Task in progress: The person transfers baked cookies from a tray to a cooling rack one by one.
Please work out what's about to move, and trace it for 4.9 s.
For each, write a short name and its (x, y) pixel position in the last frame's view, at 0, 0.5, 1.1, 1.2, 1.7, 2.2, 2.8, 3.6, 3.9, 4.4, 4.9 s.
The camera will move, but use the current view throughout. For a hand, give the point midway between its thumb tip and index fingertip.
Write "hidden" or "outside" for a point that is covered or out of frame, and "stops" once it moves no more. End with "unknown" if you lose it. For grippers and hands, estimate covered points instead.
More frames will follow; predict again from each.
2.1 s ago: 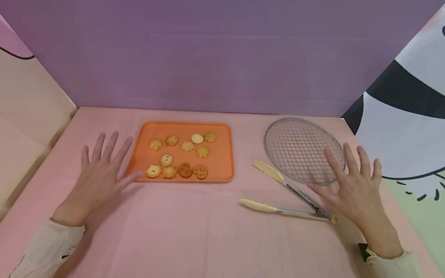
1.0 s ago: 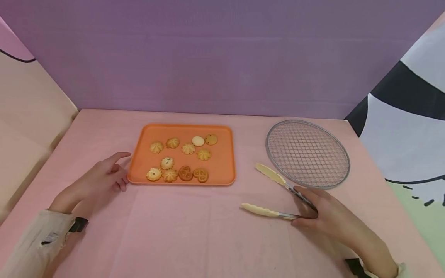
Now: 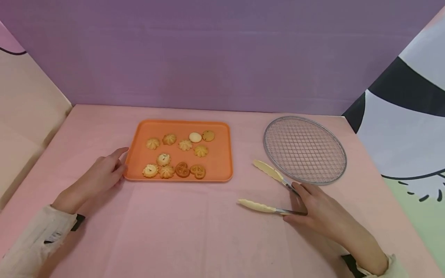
metal tongs with cream tips: (284, 212) (282, 205) (276, 181) (274, 176) (266, 160) (245, 150) (240, 144) (235, 142) (235, 142) (239, 142) (249, 140)
flat golden-brown cookie: (209, 135) (209, 135) (209, 135) (209, 135) (209, 135) (209, 135) (209, 135) (209, 134) (209, 134) (213, 134) (221, 130)
right hand: (293, 197) (293, 193) (290, 170) (289, 165) (279, 153) (258, 142) (251, 140) (246, 141) (247, 141) (250, 140) (260, 139)

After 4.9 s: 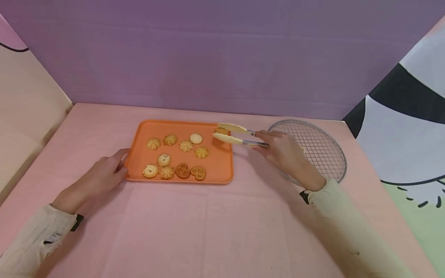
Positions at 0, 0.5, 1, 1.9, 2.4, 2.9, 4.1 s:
metal tongs with cream tips: (250, 142) (268, 143) (287, 142) (311, 140) (311, 140) (310, 141) (272, 146)
flat golden-brown cookie: (222, 131) (238, 128) (258, 125) (287, 125) (286, 126) (286, 127) (284, 131)
right hand: (261, 141) (279, 143) (298, 143) (319, 141) (320, 142) (319, 142) (283, 142)

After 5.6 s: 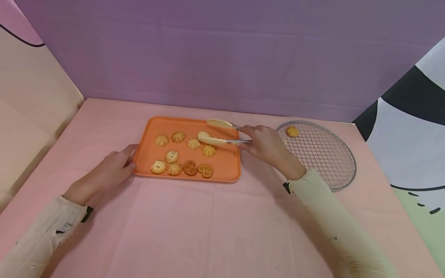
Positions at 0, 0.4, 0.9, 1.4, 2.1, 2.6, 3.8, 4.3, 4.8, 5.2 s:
metal tongs with cream tips: (234, 142) (230, 143) (230, 143) (231, 143) (235, 142) (246, 142) (302, 146) (327, 146) (339, 148) (337, 147)
pale round cookie: (204, 136) (204, 136) (204, 134) (204, 134) (208, 133) (218, 131) (274, 128) (301, 128) (315, 130) (314, 129)
right hand: (246, 138) (243, 141) (243, 142) (243, 143) (246, 141) (258, 141) (313, 148) (337, 150) (349, 150) (348, 149)

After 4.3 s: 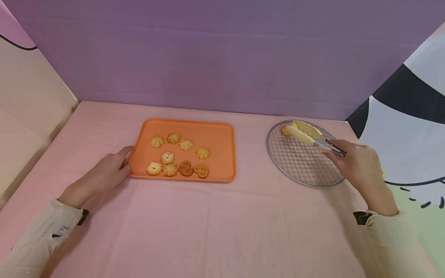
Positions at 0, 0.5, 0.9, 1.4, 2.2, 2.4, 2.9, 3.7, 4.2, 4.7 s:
metal tongs with cream tips: (321, 144) (333, 146) (331, 145) (328, 145) (323, 143) (316, 144) (298, 150) (263, 163) (244, 164) (234, 162)
pale round cookie: (294, 127) (308, 128) (308, 128) (304, 131) stops
right hand: (330, 147) (342, 148) (341, 147) (337, 148) (335, 144) (329, 144) (313, 148) (278, 156) (259, 155) (250, 154)

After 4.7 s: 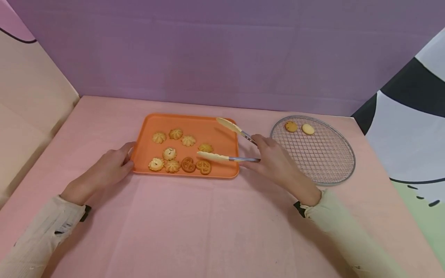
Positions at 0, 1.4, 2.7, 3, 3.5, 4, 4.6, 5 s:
metal tongs with cream tips: (237, 159) (233, 163) (247, 159) (254, 159) (271, 157) (294, 155) (317, 153) (331, 153)
golden swirl cookie: (206, 148) (206, 150) (218, 144) (225, 143) (242, 138) (265, 134) (291, 132) (307, 132)
right hand: (254, 151) (246, 160) (259, 157) (266, 157) (283, 157) (306, 157) (329, 157) (342, 155)

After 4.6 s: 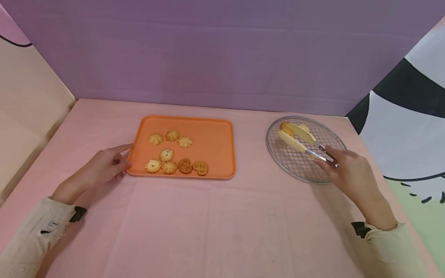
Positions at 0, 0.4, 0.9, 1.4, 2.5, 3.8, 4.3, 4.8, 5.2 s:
metal tongs with cream tips: (313, 153) (326, 153) (334, 151) (342, 151) (343, 154) (321, 156) (305, 159) (278, 169) (261, 175)
golden swirl cookie: (287, 132) (302, 132) (312, 131) (319, 131) (323, 135) stops
right hand: (324, 156) (336, 154) (344, 153) (351, 153) (353, 158) (337, 157) (322, 157) (295, 162) (276, 164)

